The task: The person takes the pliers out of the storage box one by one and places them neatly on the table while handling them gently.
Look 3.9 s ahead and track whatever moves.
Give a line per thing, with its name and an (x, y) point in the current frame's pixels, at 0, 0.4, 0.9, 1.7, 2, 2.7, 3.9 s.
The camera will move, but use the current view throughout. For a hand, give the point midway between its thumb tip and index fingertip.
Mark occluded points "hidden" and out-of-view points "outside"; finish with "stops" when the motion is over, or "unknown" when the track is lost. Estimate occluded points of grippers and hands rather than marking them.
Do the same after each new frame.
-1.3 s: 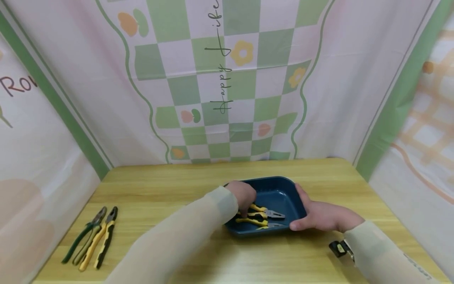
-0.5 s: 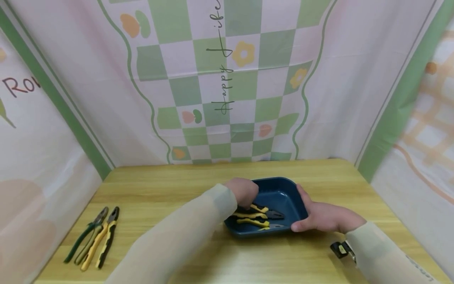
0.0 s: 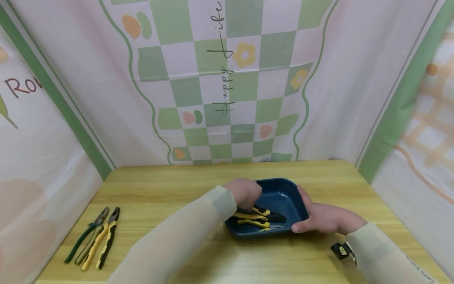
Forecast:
yellow and black combination pliers: (261, 215) (263, 210) (263, 203) (260, 176) (241, 167) (200, 194) (193, 211)
left hand: (259, 206) (260, 199) (260, 196) (256, 179) (240, 172) (195, 198) (203, 217)

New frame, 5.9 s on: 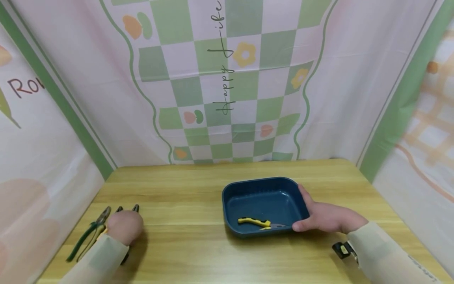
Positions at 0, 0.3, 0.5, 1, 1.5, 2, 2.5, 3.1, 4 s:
yellow and black needle-nose pliers: (261, 223) (261, 223) (261, 223) (261, 223) (261, 223) (261, 223) (262, 224) (258, 215) (261, 200)

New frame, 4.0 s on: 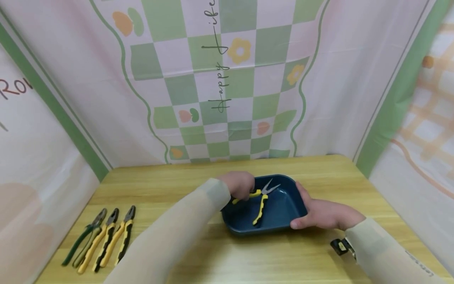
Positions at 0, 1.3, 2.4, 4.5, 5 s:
yellow and black needle-nose pliers: (259, 199) (213, 168) (193, 198) hidden hidden
left hand: (255, 197) (213, 177) (206, 200) unknown

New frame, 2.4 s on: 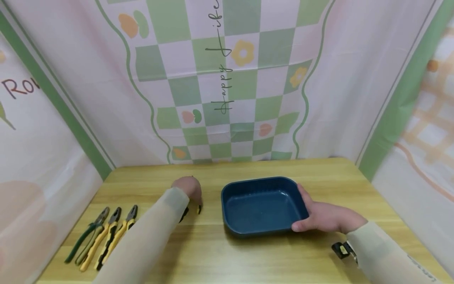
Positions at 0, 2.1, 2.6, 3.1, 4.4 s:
yellow and black needle-nose pliers: (194, 198) hidden hidden hidden (137, 235)
dark blue plastic storage box: (265, 206) (265, 206) (264, 206) (264, 207) (247, 223)
right hand: (306, 204) (305, 203) (306, 204) (306, 206) (291, 221)

